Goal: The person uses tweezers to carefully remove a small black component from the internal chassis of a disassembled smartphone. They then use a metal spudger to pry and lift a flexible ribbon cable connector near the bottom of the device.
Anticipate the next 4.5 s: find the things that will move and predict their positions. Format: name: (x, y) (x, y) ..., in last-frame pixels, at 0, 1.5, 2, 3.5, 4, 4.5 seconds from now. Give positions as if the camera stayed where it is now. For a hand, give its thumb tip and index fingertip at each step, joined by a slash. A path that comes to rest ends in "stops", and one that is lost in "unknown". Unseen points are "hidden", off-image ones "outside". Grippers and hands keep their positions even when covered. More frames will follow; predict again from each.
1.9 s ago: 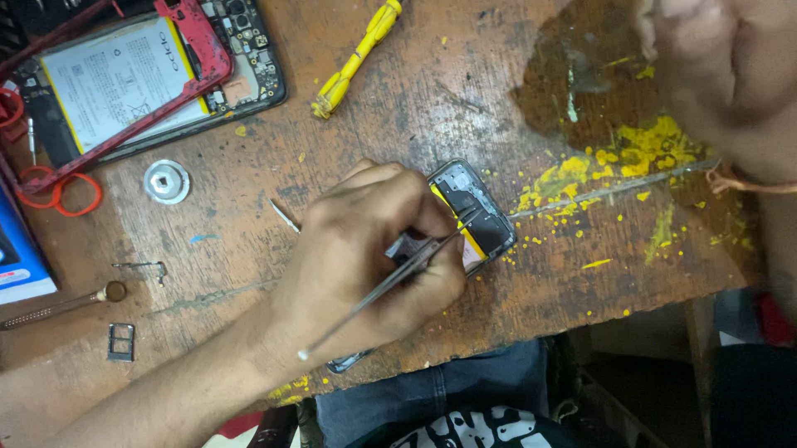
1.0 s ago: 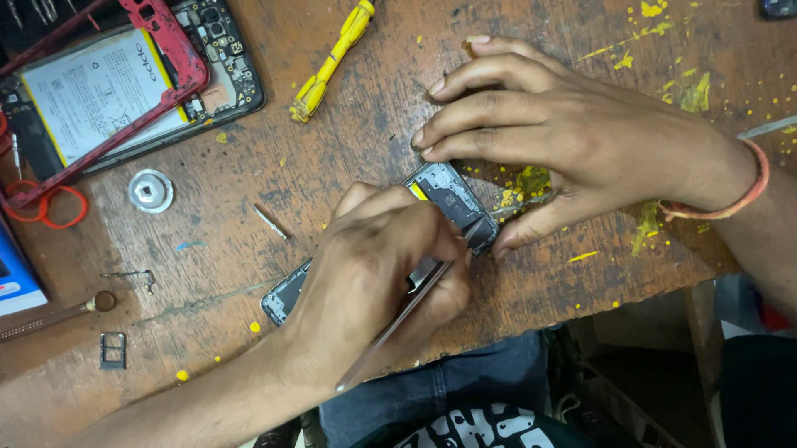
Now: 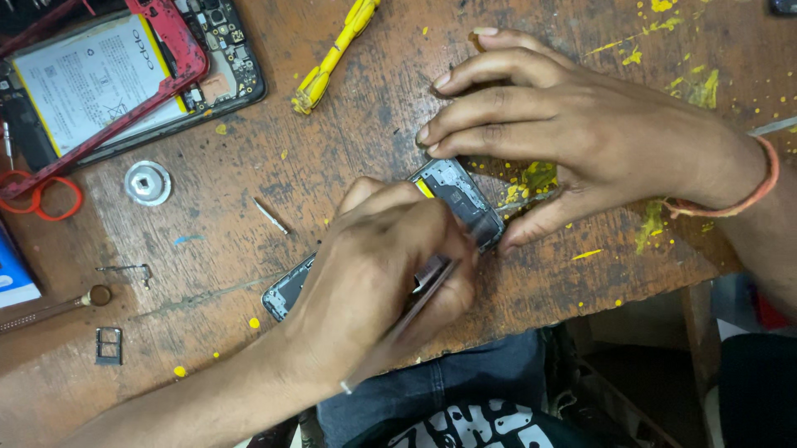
metal tweezers: (411, 311) (409, 309) (410, 309) (330, 215) (340, 208) (357, 215)
opened smartphone with green battery sticker: (384, 243) (384, 243) (384, 243) (411, 255) (413, 255) (414, 245)
left hand: (469, 279)/(459, 267) (459, 277)/(444, 259) (462, 281)/(451, 264) (405, 170)/(379, 159) (418, 169)/(390, 153) (439, 184)/(409, 168)
right hand: (521, 251)/(439, 154) (520, 252)/(439, 154) (522, 253)/(437, 152) (524, 201)/(493, 183) (527, 184)/(503, 162) (531, 183)/(519, 169)

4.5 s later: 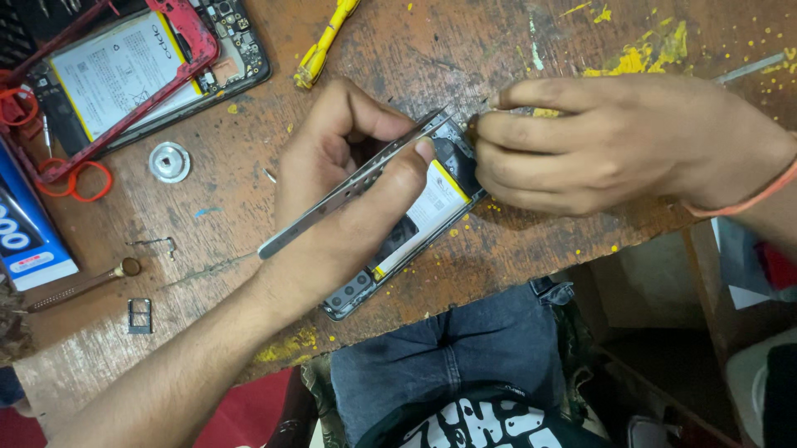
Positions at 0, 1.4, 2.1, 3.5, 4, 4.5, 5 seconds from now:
metal tweezers: (352, 184) (356, 281) (352, 275) (356, 270) (350, 274) (355, 264) (350, 264)
opened smartphone with green battery sticker: (406, 214) (478, 130) (466, 123) (452, 130) stops
left hand: (423, 154)/(398, 142) (403, 266)/(394, 249) (407, 259)/(383, 250) (387, 246)/(384, 239) (386, 254)/(376, 255) (381, 241)/(381, 240) (384, 245)/(378, 246)
right hand: (515, 160)/(503, 146) (492, 281)/(478, 119) (469, 251)/(452, 129) (464, 254)/(447, 137) stops

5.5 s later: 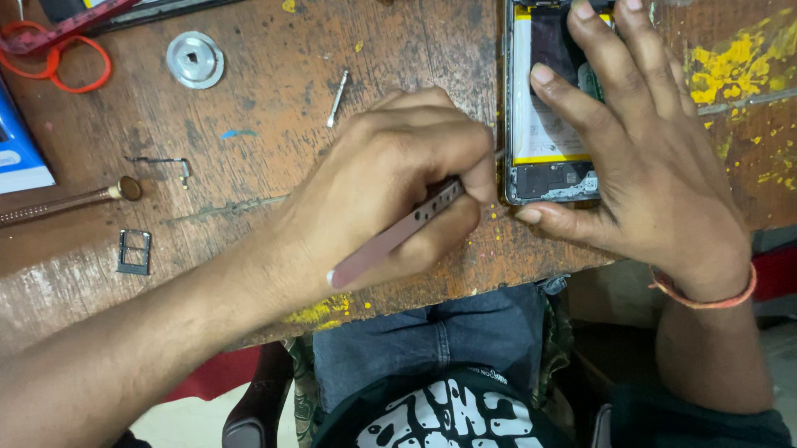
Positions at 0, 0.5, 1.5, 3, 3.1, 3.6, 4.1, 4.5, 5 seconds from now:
metal tweezers: (415, 219) (417, 224) (402, 187) (406, 205) (404, 203) (405, 214) (406, 209) (404, 211) (404, 197)
left hand: (469, 202)/(463, 205) (471, 207)/(473, 201) (478, 182)/(469, 167) (473, 211)/(466, 209) (474, 205)/(464, 210) (473, 215)/(464, 209) (473, 211)/(465, 205) (473, 214)/(465, 204) (471, 171)/(485, 143)

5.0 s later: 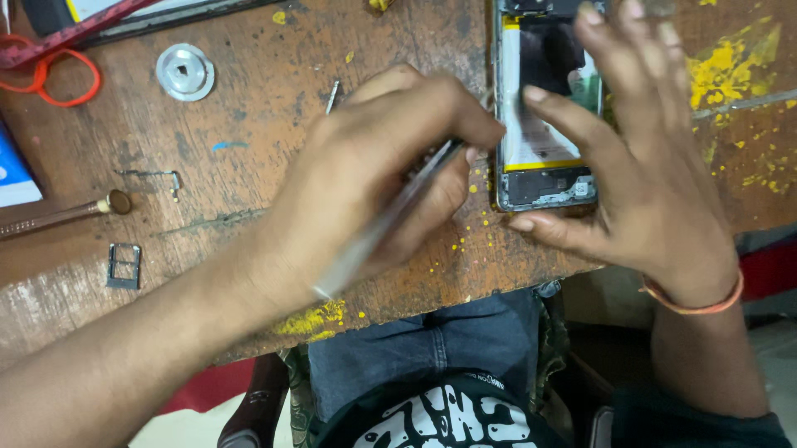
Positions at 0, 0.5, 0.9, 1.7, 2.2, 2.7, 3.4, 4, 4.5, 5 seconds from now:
metal tweezers: (401, 205) (440, 85) stops
opened smartphone with green battery sticker: (547, 81) (566, 69) (573, 65) (581, 57) (581, 61) (578, 62) (578, 60) (582, 58) (577, 59) (593, 52)
left hand: (467, 178)/(480, 151) (443, 183)/(477, 137) (504, 200)/(487, 191) (522, 189)/(509, 184) (522, 197)/(529, 175) (534, 189)/(549, 167) (533, 179)/(544, 163) (522, 181)/(549, 162) (514, 218)/(496, 198) (488, 223)/(489, 157)
right hand: (503, 227)/(523, 94) (512, 196)/(559, 145) (525, 193)/(575, 150) (518, 210)/(583, 153) (540, 192)/(584, 152) (539, 193)/(588, 157) (538, 192)/(585, 153) (539, 191)/(588, 150) (534, 201)/(590, 157) (551, 194)/(604, 154)

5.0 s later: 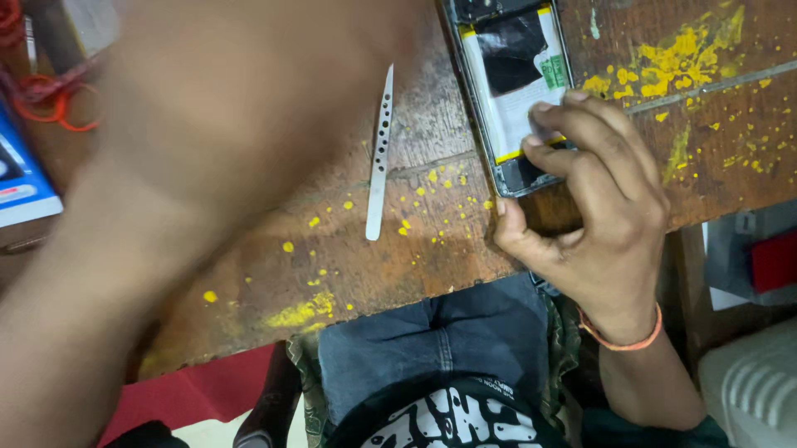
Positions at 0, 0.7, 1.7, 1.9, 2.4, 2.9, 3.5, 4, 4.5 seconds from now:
metal tweezers: (380, 152) (408, 72) (471, 257) (473, 266) (468, 260) (413, 224) (412, 231) (405, 229) (408, 235)
opened smartphone with green battery sticker: (514, 72) (529, 118) (480, 161) (470, 166) (458, 164) (444, 145) (440, 142) (434, 145) (434, 148)
left hand: (413, 215)/(405, 162) (384, 146)/(419, 89) (434, 276)/(485, 231) (412, 265)/(453, 211) (405, 243)/(438, 206) (413, 249)/(401, 212) (402, 249)/(408, 201) (400, 242)/(403, 205) (407, 255)/(399, 212)
right hand: (499, 195)/(538, 156) (512, 228)/(554, 178) (460, 68)/(452, 55) (463, 68)/(448, 47) (480, 84)/(460, 38) (502, 60)/(469, 35) (481, 61)/(460, 20) (499, 66)/(458, 16) (469, 59)/(461, 23)

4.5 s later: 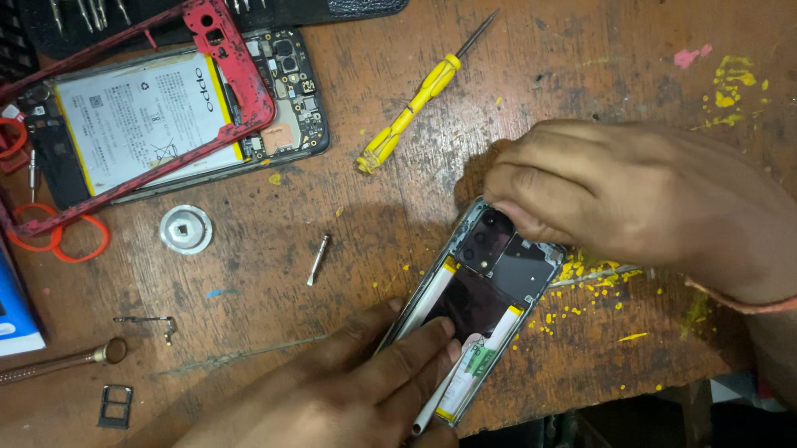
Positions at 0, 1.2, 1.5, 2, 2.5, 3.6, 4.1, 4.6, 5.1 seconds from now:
metal tweezers: (437, 397) (437, 386) (431, 395) (283, 444) (402, 336) (422, 262) (413, 284) (414, 275) (417, 264)
opened smartphone with green battery sticker: (471, 316) (452, 307) (461, 308) (497, 337) (489, 324) (458, 305) stops
left hand: (441, 433)/(428, 370) (430, 436)/(416, 398) (429, 445)/(421, 400) (510, 410)/(484, 354) (480, 273)/(456, 266) (505, 241)/(481, 235) (499, 254)/(483, 246) (505, 247)/(492, 228) (507, 246)/(486, 236)
right hand: (508, 227)/(502, 191) (539, 211)/(490, 178) (527, 190)/(514, 149) (577, 301)/(501, 198) (552, 314)/(490, 203) (572, 305)/(506, 164) (570, 301)/(511, 170) (566, 304)/(504, 183) (566, 304)/(507, 181)

